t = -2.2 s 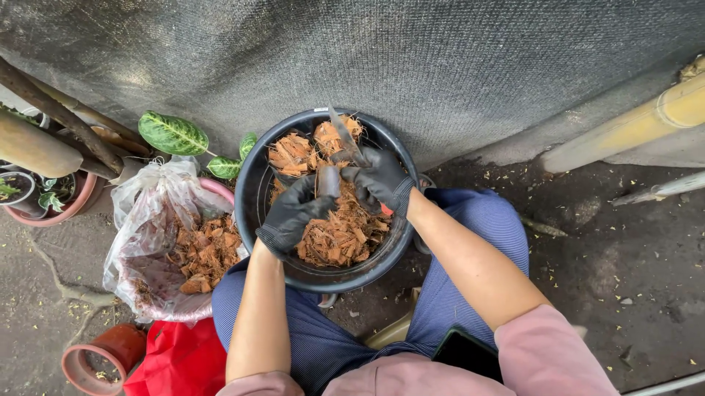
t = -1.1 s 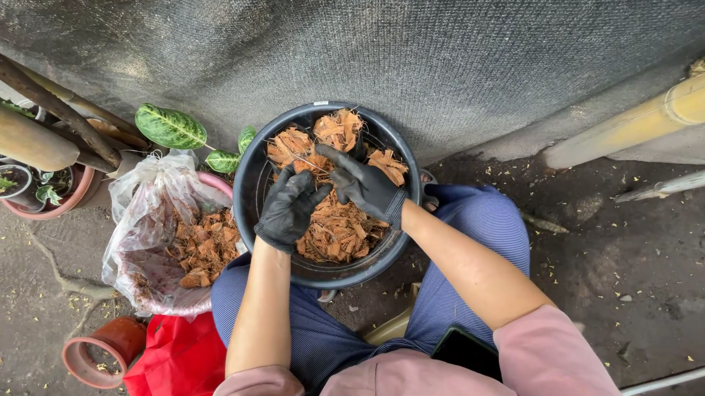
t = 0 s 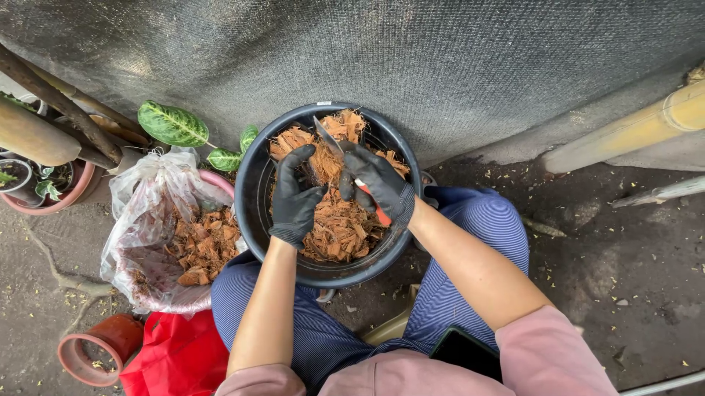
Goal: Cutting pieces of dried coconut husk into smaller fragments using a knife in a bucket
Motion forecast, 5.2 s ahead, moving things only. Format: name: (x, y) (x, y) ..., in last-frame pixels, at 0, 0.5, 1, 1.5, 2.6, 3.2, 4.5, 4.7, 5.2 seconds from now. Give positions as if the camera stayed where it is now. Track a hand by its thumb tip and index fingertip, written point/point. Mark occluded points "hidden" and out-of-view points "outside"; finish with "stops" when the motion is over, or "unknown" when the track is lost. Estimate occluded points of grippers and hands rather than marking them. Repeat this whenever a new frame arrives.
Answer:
knife with orange handle: (350, 169) (337, 173) (340, 175) (344, 170) (349, 163) (368, 159) (363, 164) (367, 160) (388, 143)
coconut husk piece: (324, 165) (318, 163) (322, 166) (324, 165) (334, 173) (336, 172) (338, 173) (344, 176) (358, 173)
left hand: (329, 185)/(306, 154) (328, 170)/(306, 160) (327, 174)/(308, 164) (330, 174)/(315, 166) (340, 184)/(318, 170) (339, 189)/(317, 170) (348, 173)/(335, 164) (349, 173)/(334, 160) (353, 184)/(349, 155)
right hand: (347, 156)/(336, 148) (336, 169)/(332, 155) (335, 170)/(333, 157) (342, 159)/(338, 154) (342, 166)/(346, 150) (347, 154)/(357, 149) (348, 155)/(346, 150) (347, 156)/(353, 147) (368, 132)/(372, 120)

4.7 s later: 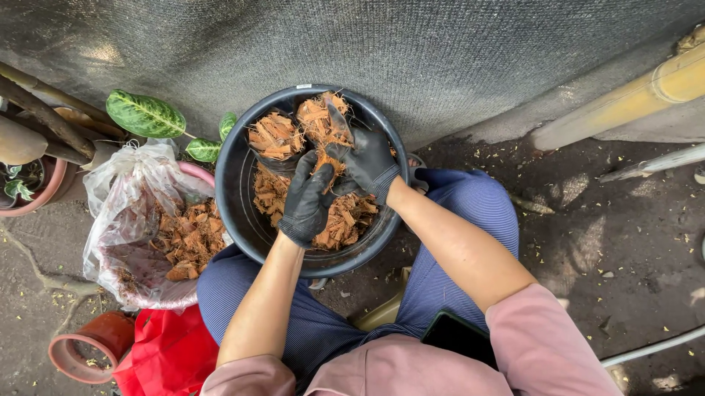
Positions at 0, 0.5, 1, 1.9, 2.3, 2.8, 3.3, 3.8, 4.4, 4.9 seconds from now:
knife with orange handle: (350, 144) (372, 126) (341, 157) (379, 113) (330, 159) (330, 164) (330, 179) (331, 156) (382, 125) (344, 152)
coconut husk piece: (327, 163) (341, 159) (286, 161) (275, 159) (321, 160) hidden hidden hidden hidden hidden
left hand: (331, 160)/(316, 146) (335, 171)/(330, 140) (274, 148)/(276, 137) (254, 145)/(243, 139) (302, 151)/(295, 134) (313, 153)/(310, 139) (308, 179)/(309, 159) (271, 148)/(271, 145) (308, 180)/(305, 169) (342, 159)/(312, 137)
right hand: (329, 141)/(335, 132) (349, 115)/(354, 102) (331, 166)/(323, 151) (354, 110)/(358, 108) (316, 168)/(315, 140) (336, 164)/(319, 143) (333, 177)/(317, 159) (339, 158)/(327, 151) (354, 107)/(357, 99) (323, 141)/(313, 126)

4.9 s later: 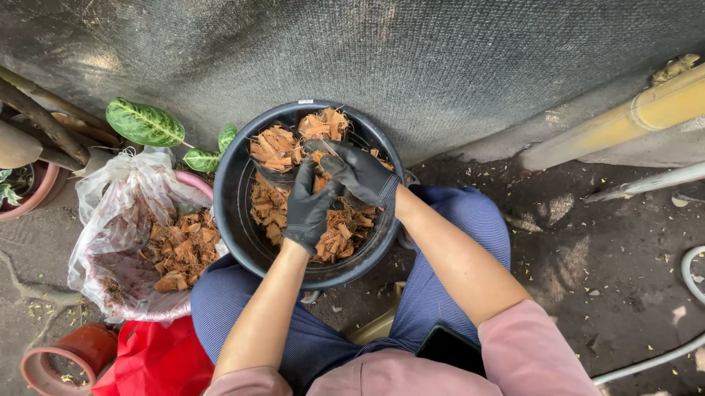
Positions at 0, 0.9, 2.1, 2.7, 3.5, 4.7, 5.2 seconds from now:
knife with orange handle: (346, 166) (378, 139) (362, 141) (355, 150) (362, 141) (346, 143) (345, 147)
coconut husk piece: (321, 179) (330, 194) (337, 158) hidden hidden hidden hidden
coconut husk piece: hidden hidden hidden (313, 180) (311, 187) (292, 188) (296, 187)
left hand: (343, 173)/(314, 151) (328, 183)/(320, 177) (304, 200)/(293, 206) (330, 176)/(319, 178) (324, 173)/(319, 171) (280, 154)/(297, 160) (289, 161)/(292, 145)
right hand: (327, 155)/(317, 140) (390, 118)/(343, 96) (341, 145)/(342, 144) (345, 153)/(332, 141) (350, 140)/(349, 130) (332, 135)/(324, 120) (347, 120)/(317, 128)

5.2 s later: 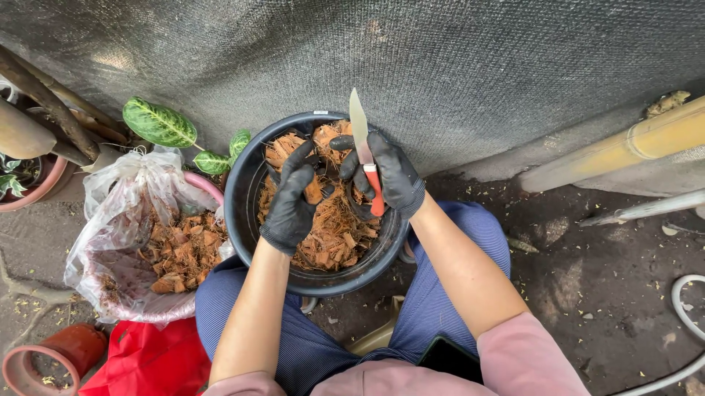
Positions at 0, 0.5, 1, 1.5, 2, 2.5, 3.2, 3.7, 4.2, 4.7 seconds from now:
knife with orange handle: (366, 154) (376, 141) (340, 176) (352, 168) (333, 180) (335, 191) (333, 194) (334, 192) (339, 191) (338, 179)
left hand: (309, 165)/(310, 150) (358, 196)/(353, 199) (288, 154)/(316, 153) (318, 174)/(317, 156) (313, 174)/(307, 143) (297, 202)/(307, 138) (288, 177)/(308, 143) (289, 168)/(307, 148) (300, 158)/(288, 151) (304, 158)/(311, 146)
right hand: (371, 129)/(339, 135) (368, 135)/(357, 122) (354, 156)/(347, 136) (347, 171)/(335, 162) (333, 187)/(324, 159) (327, 196)/(321, 164) (329, 185)/(312, 163) (327, 194)/(320, 163) (330, 189)/(325, 158) (333, 178)/(328, 161)

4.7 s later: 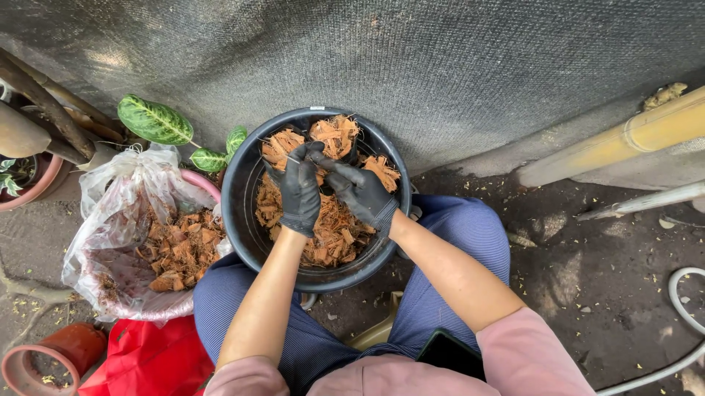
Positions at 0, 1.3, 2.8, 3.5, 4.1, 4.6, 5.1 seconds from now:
knife with orange handle: (333, 175) (350, 168) (341, 166) (355, 175) (327, 188) stops
left hand: (298, 155)/(306, 142) (318, 159)/(329, 144) (318, 165)/(314, 165) (341, 204)/(321, 189) (247, 160)/(300, 136) (284, 165)/(303, 122) (294, 170)/(306, 125)
right hand: (328, 174)/(322, 157) (349, 162)/(339, 146) (342, 164)/(332, 154) (348, 165)/(337, 162) (333, 188)/(316, 156) (331, 187)/(319, 149) (320, 190)/(315, 159)

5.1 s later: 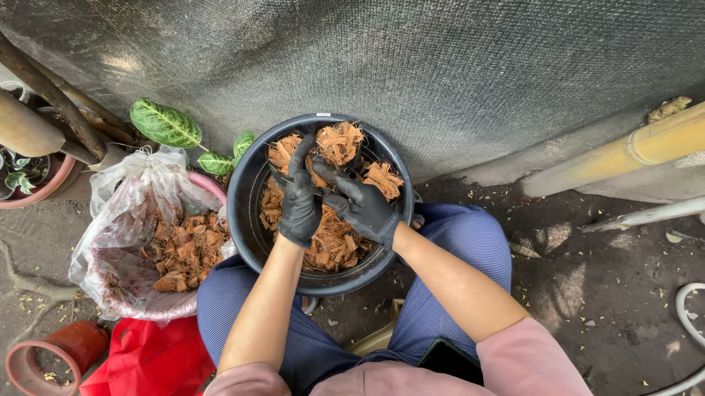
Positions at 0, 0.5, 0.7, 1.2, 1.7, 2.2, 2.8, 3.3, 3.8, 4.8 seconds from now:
knife with orange handle: (329, 196) (328, 196) (330, 192) (340, 182) (353, 181) (355, 180) (342, 186) (344, 183) (349, 190) (334, 201)
coconut husk piece: (317, 174) (320, 178) (321, 182) (323, 173) (330, 167) (329, 172) (329, 189) (315, 164) (336, 187) (311, 184)
left hand: (300, 174)/(313, 132) (292, 163)/(312, 149) (306, 163)/(321, 145) (330, 178)/(309, 151) (323, 172)/(319, 150) (324, 192)/(328, 148) (313, 186)/(326, 169) (315, 172)/(310, 168) (330, 182)/(324, 184) (299, 180)/(296, 183)
right hand: (324, 195)/(321, 165) (321, 192)/(319, 165) (325, 186)/(321, 167) (345, 187)/(330, 163) (354, 170)/(341, 156) (351, 167)/(341, 153) (347, 176)/(339, 161) (336, 170)/(333, 155) (347, 190)/(340, 175) (325, 189)/(317, 180)

